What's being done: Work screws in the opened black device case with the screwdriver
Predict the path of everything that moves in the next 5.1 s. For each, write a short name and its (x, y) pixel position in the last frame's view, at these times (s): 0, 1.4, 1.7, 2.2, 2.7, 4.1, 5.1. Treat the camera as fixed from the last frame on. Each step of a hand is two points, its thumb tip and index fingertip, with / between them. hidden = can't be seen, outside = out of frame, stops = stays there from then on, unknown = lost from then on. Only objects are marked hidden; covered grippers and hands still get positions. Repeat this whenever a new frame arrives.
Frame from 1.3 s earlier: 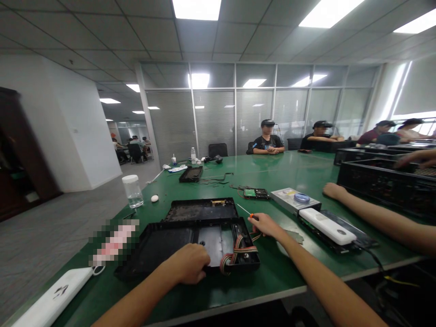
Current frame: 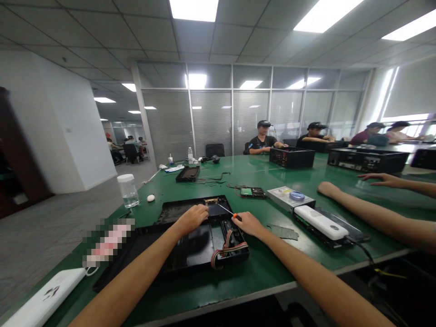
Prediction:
orange-handled screwdriver: (232, 214) (230, 215) (235, 211) (240, 205) (238, 205) (232, 209) (259, 194)
left hand: (207, 219)/(207, 219) (216, 223)/(218, 225) (222, 221)/(223, 223) (220, 221)/(221, 223) (222, 219)/(222, 222) (222, 224)/(223, 225) (220, 224)/(224, 223)
right hand: (234, 219)/(235, 224) (232, 220)/(234, 226) (234, 216)/(236, 222) (241, 211)/(240, 209) (243, 215)/(240, 208) (234, 199)/(239, 203) (264, 191)/(260, 196)

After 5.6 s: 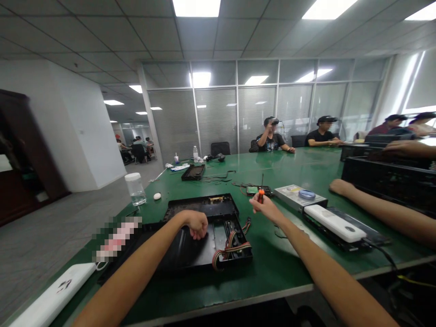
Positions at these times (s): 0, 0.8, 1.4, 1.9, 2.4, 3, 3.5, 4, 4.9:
orange-handled screwdriver: (262, 192) (253, 276) (254, 229) (255, 202) (248, 206) stops
black case half with ribbon cables: (183, 250) (194, 250) (190, 211) stops
black case half with small tan circuit board: (201, 208) (200, 208) (189, 241) (188, 254) stops
left hand: (205, 239)/(203, 236) (205, 217)/(205, 215) (194, 267)/(190, 269) (213, 254)/(209, 251) (226, 237)/(227, 233) (225, 233)/(223, 235) (227, 240)/(227, 240) (230, 231)/(228, 231) (235, 228)/(233, 228)
right hand: (251, 201)/(256, 204) (264, 265)/(259, 264) (239, 221)/(230, 214) (253, 204)/(252, 204) (245, 210)/(249, 214) stops

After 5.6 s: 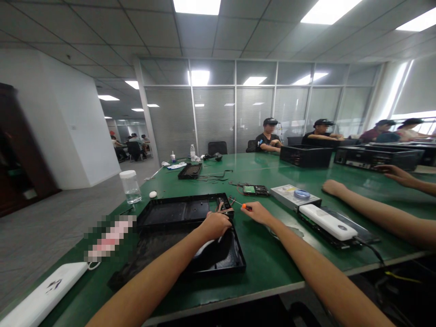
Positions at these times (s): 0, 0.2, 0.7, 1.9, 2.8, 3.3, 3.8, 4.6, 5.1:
orange-handled screwdriver: (243, 206) (243, 206) (244, 205) (245, 211) (231, 214) (234, 208) (248, 204) (248, 238) (252, 289)
left hand: (228, 227)/(227, 230) (230, 225)/(231, 227) (231, 228)/(234, 226) (227, 229)/(236, 219) (228, 229)/(234, 221) (227, 230)/(234, 222) (228, 228)/(236, 219) (215, 219)/(219, 208) (198, 225)/(193, 224)
right hand: (242, 210)/(247, 215) (243, 209)/(246, 214) (245, 209)/(246, 208) (249, 200)/(250, 206) (231, 198)/(235, 198) (231, 201)/(237, 201) (258, 193)/(257, 200) (244, 240)/(244, 240) (257, 274)/(260, 280)

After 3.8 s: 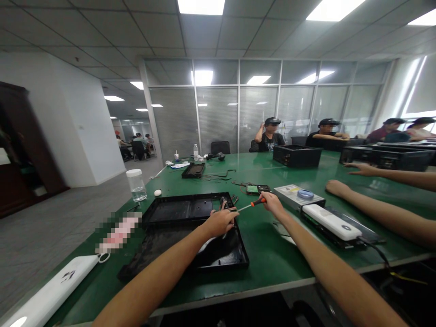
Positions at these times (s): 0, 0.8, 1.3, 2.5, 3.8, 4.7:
orange-handled screwdriver: (251, 204) (251, 237) (256, 286) hidden (256, 212) (254, 204)
black case half with ribbon cables: (189, 209) (189, 209) (190, 211) (193, 223) (192, 242) (189, 247)
black case half with small tan circuit board: (187, 251) (187, 251) (195, 250) hidden (201, 207) (201, 207)
left hand: (231, 227)/(239, 218) (219, 219)/(223, 208) (203, 224)/(197, 223) (203, 246)/(204, 239) (206, 221)/(212, 211) (234, 217)/(237, 216)
right hand: (262, 194)/(260, 201) (248, 239)/(247, 238) (260, 272)/(263, 277) unknown

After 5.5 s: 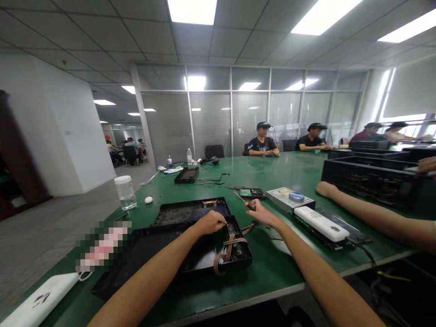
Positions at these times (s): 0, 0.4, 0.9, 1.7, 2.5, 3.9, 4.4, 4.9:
orange-handled screwdriver: (246, 203) (245, 204) (244, 212) (232, 214) (247, 210) (251, 277) (242, 249) (241, 226)
black case half with ribbon cables: (180, 255) (180, 255) (180, 255) (180, 255) (180, 255) (187, 255) (186, 248) (183, 213)
black case half with small tan circuit board: (193, 213) (193, 213) (193, 213) (193, 213) (193, 213) (192, 213) (187, 207) (181, 241)
left hand: (226, 225)/(228, 227) (227, 223)/(229, 224) (226, 226)/(227, 226) (224, 227)/(226, 227) (223, 227)/(226, 226) (202, 221)/(201, 222) (200, 218)/(197, 212) (197, 271)/(197, 261)
right hand: (248, 212)/(250, 208) (257, 194)/(253, 201) (253, 199)/(252, 205) (231, 202)/(238, 202) (256, 196)/(254, 203) (260, 278)/(254, 276) (249, 257)/(243, 252) (235, 224)/(227, 219)

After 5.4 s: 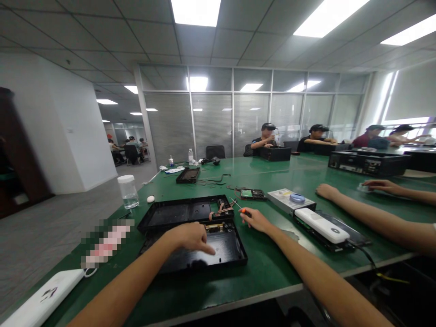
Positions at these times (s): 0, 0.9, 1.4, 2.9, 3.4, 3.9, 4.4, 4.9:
orange-handled screwdriver: (241, 210) (243, 212) (245, 211) (249, 216) (242, 216) (242, 217) (228, 216) (230, 214)
black case half with small tan circuit board: (189, 248) (184, 259) stops
left hand: (211, 253)/(200, 248) (227, 234)/(231, 233) (232, 226)/(231, 227) (228, 232)/(229, 234) (227, 232)/(231, 227) stops
right hand: (243, 215)/(240, 213) (244, 217)/(246, 221) (245, 216)/(247, 220) (255, 201)/(257, 205) (250, 204)/(250, 207) (250, 205)/(250, 207) (225, 205)/(228, 203) (225, 203)/(235, 202)

